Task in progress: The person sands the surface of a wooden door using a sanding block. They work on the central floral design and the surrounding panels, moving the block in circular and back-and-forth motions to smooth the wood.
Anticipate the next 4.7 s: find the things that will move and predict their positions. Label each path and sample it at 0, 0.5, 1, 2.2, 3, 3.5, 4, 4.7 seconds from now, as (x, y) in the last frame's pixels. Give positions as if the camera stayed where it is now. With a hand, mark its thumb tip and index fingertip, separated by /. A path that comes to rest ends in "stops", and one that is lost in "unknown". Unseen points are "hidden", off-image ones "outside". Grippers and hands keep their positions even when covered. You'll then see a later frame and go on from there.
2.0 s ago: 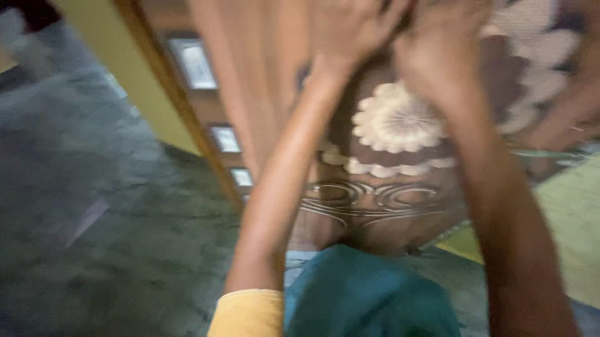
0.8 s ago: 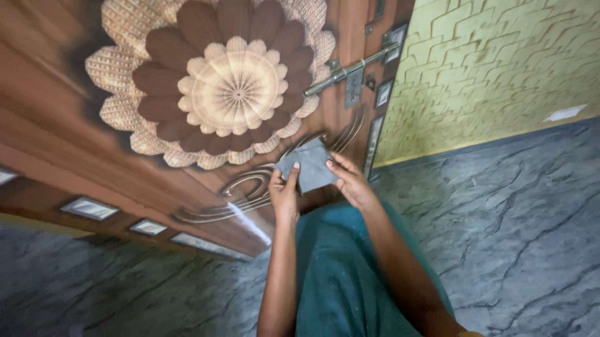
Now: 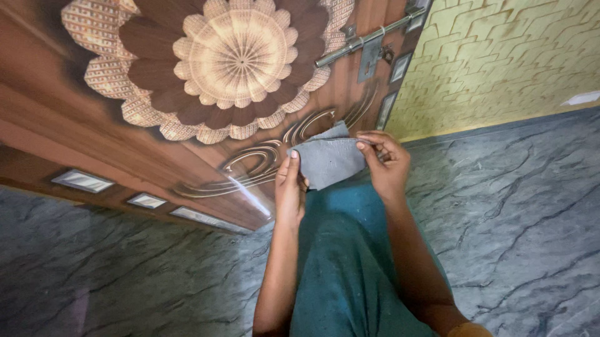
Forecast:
small grey cloth: (330, 158) (320, 176) (342, 169) (354, 182) (346, 177) (338, 173) (349, 130) (341, 44)
left hand: (294, 152)/(304, 151) (298, 158)/(308, 145) (306, 158)/(320, 144) (336, 178)/(339, 148) (327, 177)/(328, 153) (345, 189)/(338, 156) (335, 120)/(330, 114) (328, 59)/(316, 46)
right hand: (359, 143)/(361, 136) (347, 178)/(344, 174) (365, 144)/(364, 141) (379, 167)/(383, 162) (373, 166)/(381, 162) (354, 174)/(352, 167) (360, 127)/(371, 100) (344, 78)/(333, 55)

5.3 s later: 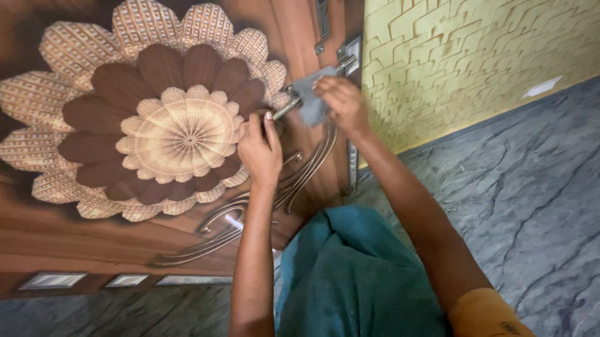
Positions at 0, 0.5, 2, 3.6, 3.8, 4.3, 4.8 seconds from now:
small grey cloth: (313, 94) (311, 89) (308, 135) (368, 78) (337, 70) (308, 93) (300, 16)
left hand: (268, 116)/(265, 114) (275, 125)/(274, 110) (268, 129)/(271, 113) (276, 138)/(271, 117) (279, 138)/(271, 116) (279, 141)/(269, 117) (274, 140)/(266, 118)
right hand: (327, 97)/(316, 90) (316, 100)/(305, 89) (314, 141)/(309, 134) (367, 81)/(366, 86) (339, 75)/(340, 68) (320, 93)/(312, 83) outside

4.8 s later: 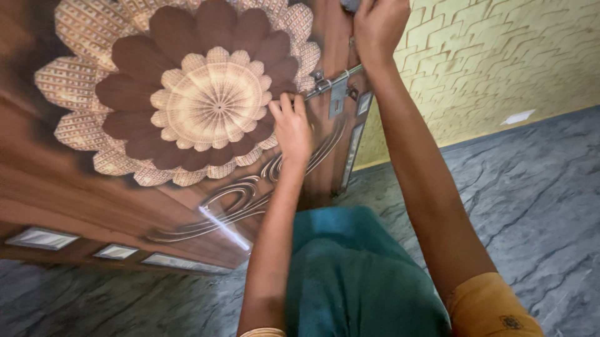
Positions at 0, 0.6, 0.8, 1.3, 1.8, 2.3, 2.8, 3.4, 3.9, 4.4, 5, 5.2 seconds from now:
small grey cloth: (350, 5) (354, 23) (359, 26) (298, 81) (326, 73) (343, 76) (349, 78) (351, 71) (349, 74) (349, 74) (346, 73) (348, 68)
left hand: (301, 121)/(299, 99) (300, 122)/(298, 99) (298, 118)/(298, 97) (296, 114)/(296, 95) (299, 116)/(298, 95) (303, 115)/(301, 94) (306, 115)/(304, 99) (310, 117)/(307, 92) (301, 110)/(302, 93) (303, 101)/(302, 94) (299, 89)/(297, 93) (300, 88)/(299, 91)
right hand: outside (363, 16)/(371, 3) (367, 24)/(371, 11) (307, 86)/(312, 59) (330, 79)/(338, 66) (349, 68)/(353, 65) (357, 68)/(360, 68) (362, 64)/(363, 63) (360, 65)/(363, 65) (356, 68)/(359, 67) (356, 68)/(357, 68) (349, 68)/(351, 69)

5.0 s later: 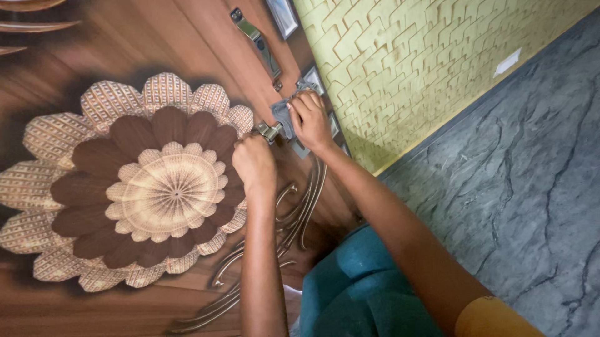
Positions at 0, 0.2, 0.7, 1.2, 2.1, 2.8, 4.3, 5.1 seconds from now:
small grey cloth: (284, 113) (284, 108) (288, 103) (286, 103) (299, 100) (301, 118) (326, 121) (237, 208)
right hand: (290, 106)/(292, 104) (285, 108)/(287, 108) (291, 110)/(290, 102) (278, 131)/(277, 115) (304, 130)/(290, 111) (299, 127)/(300, 125) (308, 140)/(324, 116) (261, 241)/(242, 218)

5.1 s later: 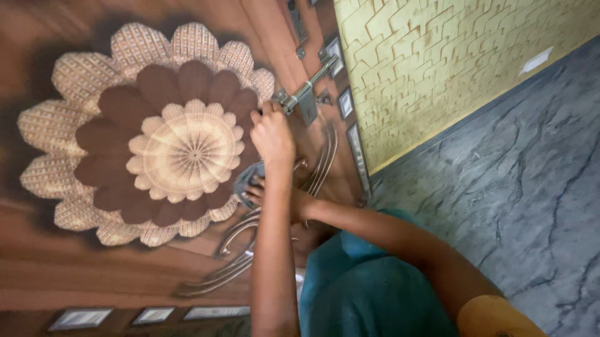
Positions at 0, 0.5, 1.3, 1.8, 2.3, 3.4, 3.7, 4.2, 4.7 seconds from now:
small grey cloth: (247, 183) (200, 190) (165, 168) (119, 305) hidden (340, 96) (334, 113) (252, 204) (262, 198)
left hand: (274, 115)/(274, 112) (266, 137)/(258, 129) (122, 188)/(105, 186) unknown
right hand: (269, 219)/(252, 195) (240, 209)/(225, 189) (173, 231)/(154, 201) (189, 306)/(166, 301) (226, 277)/(211, 275) (316, 121)/(334, 95) (310, 131)/(334, 112) (239, 253)/(239, 213) (227, 316)/(214, 306)

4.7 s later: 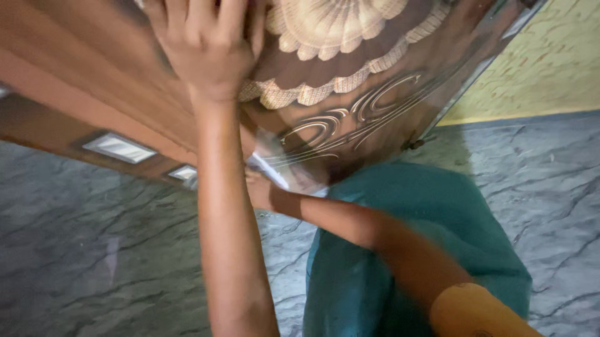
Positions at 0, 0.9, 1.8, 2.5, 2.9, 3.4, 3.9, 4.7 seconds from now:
small grey cloth: (341, 111) (358, 110) (408, 94) (358, 111) (360, 21) (324, 6) outside hidden
left hand: outside outside outside outside outside outside (344, 50)/outside unknown
right hand: (246, 203)/(236, 189) (366, 136)/(354, 121) (361, 106)/(403, 85) (347, 141)/(352, 121) (311, 87)/(346, 33) (326, 54)/(329, 3) (430, 47)/outside (599, 212)/(592, 170)

